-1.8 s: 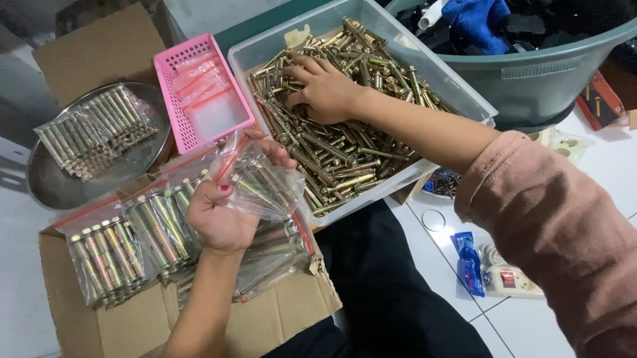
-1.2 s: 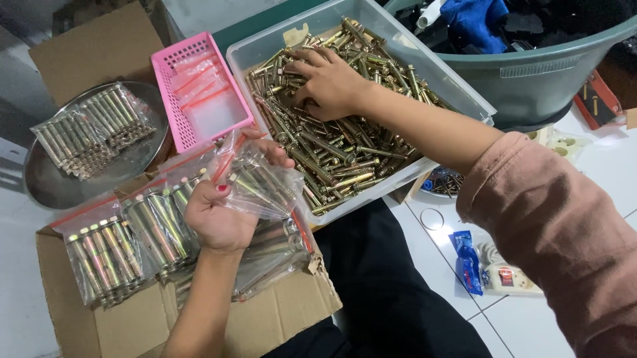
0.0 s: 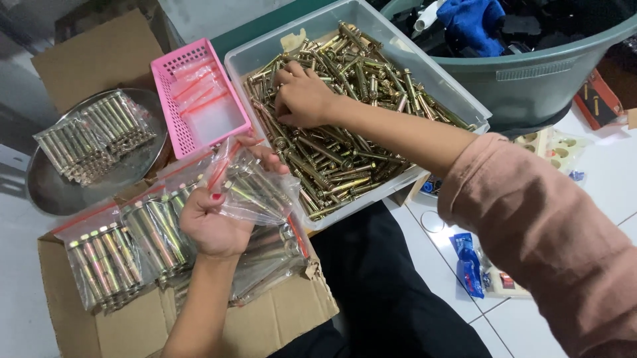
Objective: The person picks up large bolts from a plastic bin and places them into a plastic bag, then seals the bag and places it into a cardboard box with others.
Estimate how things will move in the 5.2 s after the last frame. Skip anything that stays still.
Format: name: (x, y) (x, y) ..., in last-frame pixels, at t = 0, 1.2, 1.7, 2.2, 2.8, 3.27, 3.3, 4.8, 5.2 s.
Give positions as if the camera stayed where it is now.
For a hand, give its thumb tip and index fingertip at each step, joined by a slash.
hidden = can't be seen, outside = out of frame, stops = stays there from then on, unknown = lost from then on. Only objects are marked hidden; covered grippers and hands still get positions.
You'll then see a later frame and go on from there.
clear red-strip zip bag of bolts: (251, 187) (252, 185) (184, 181) (221, 170) (205, 168) (220, 174) (220, 174) (233, 183) (233, 184)
left hand: (221, 196)/(251, 136) (264, 199)/(266, 143) (196, 191)/(160, 89) (232, 162)/(170, 89) (213, 170)/(184, 118) (226, 175)/(215, 138) (226, 176)/(213, 138) (238, 188)/(230, 150) (238, 190)/(231, 151)
right hand: (286, 120)/(285, 119) (310, 108)/(304, 98) (275, 68)/(275, 64) (246, 182)/(234, 182) (309, 178)/(289, 170) (317, 167)/(309, 154) (318, 166)/(312, 152) (298, 88)/(284, 86) (289, 112)/(273, 124)

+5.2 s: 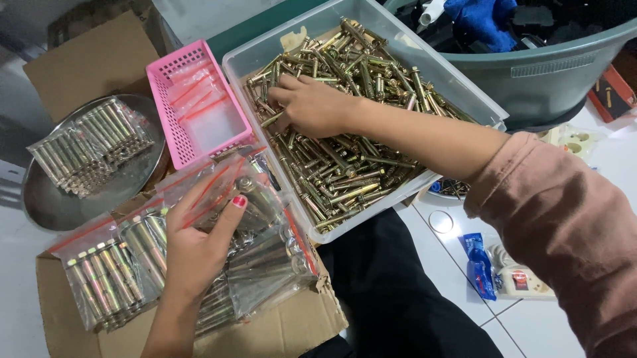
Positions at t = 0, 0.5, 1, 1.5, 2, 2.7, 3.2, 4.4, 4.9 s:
right hand: (293, 117)/(277, 130) (287, 119)/(274, 121) (296, 104)/(303, 100) (269, 89)/(248, 87) (261, 102)/(273, 96) (267, 95)/(271, 92) (279, 80)/(245, 83) (276, 79)/(284, 65) (290, 63)/(289, 49)

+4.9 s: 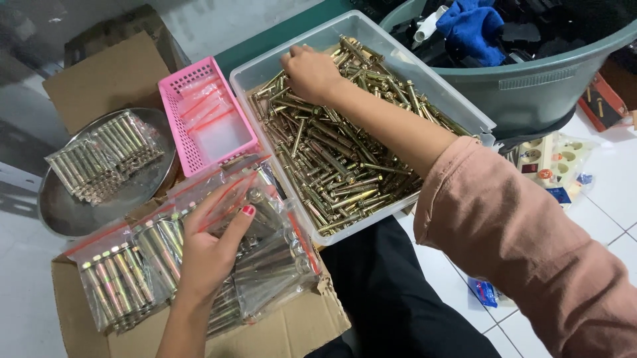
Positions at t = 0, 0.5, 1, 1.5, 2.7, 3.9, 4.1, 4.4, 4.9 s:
right hand: (292, 77)/(291, 64) (280, 113)/(266, 103) (287, 107)/(287, 93) (290, 115)/(269, 110) (290, 110)/(272, 108) (331, 200)/(310, 192) (330, 203)/(309, 199) (322, 206)/(312, 196) (311, 172)/(322, 169)

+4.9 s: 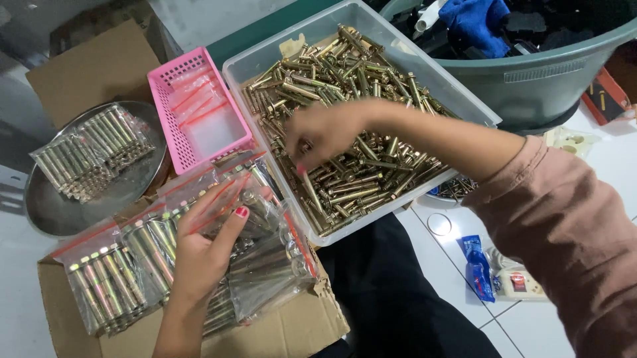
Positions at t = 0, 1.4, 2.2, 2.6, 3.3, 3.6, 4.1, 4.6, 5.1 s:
right hand: (306, 169)/(317, 167) (330, 187)/(323, 180) (316, 102)/(334, 104) (309, 108)/(331, 89) (319, 130)/(338, 125) (332, 76)/(326, 74) (341, 68)/(328, 68) (311, 168)/(318, 165) (340, 209)/(342, 194)

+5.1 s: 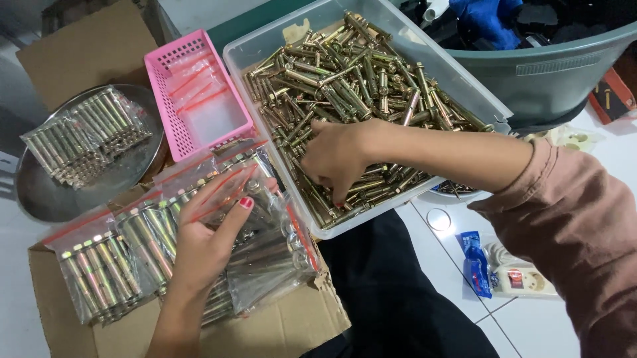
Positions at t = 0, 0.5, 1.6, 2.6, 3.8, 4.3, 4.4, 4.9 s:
clear red-strip zip bag of bolts: (243, 199) (243, 200) (236, 196) (241, 199) (231, 242) (241, 183) (238, 170) (244, 132)
large gold bolt: hidden (296, 154) (226, 176) (220, 179) hidden hidden hidden hidden
left hand: (247, 208)/(246, 174) (248, 209)/(249, 174) (265, 203)/(227, 150) (275, 205)/(264, 172) (247, 240)/(257, 209) (247, 169)/(237, 144) (246, 157)/(235, 124) (224, 125)/(225, 111)
right hand: (344, 201)/(346, 186) (297, 127)/(307, 126) (241, 182)/(222, 158) (238, 180)/(205, 175) (248, 260)/(189, 218) (238, 137)/(213, 148) (250, 120)/(220, 125) (255, 81)/(253, 84)

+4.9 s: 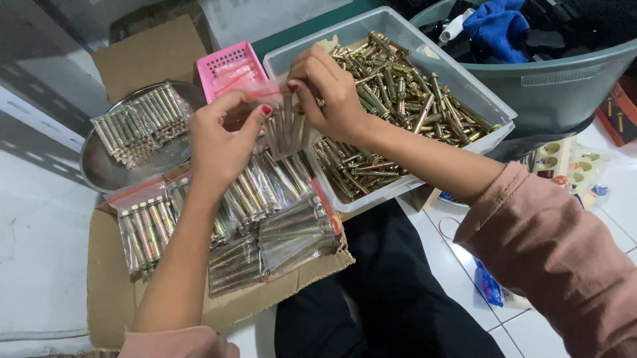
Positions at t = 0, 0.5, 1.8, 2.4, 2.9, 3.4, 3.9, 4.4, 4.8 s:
clear red-strip zip bag of bolts: (282, 121) (286, 126) (284, 128) (262, 120) (260, 121) (265, 131) (275, 144) (270, 147) (266, 141)
left hand: (266, 115)/(267, 103) (267, 114)/(270, 99) (299, 144)/(282, 111) (275, 127)/(264, 112) (267, 126)/(257, 108) (267, 140)/(264, 126) (279, 150)/(271, 135) (277, 148)/(272, 133) (274, 146)/(271, 125)
right hand: (293, 80)/(292, 81) (298, 87)/(283, 63) (299, 103)/(302, 99) (278, 151)/(265, 109) (283, 155)/(283, 150) (282, 134)/(271, 105) (286, 130)/(282, 129) (290, 137)/(295, 138) (284, 128)/(275, 127)

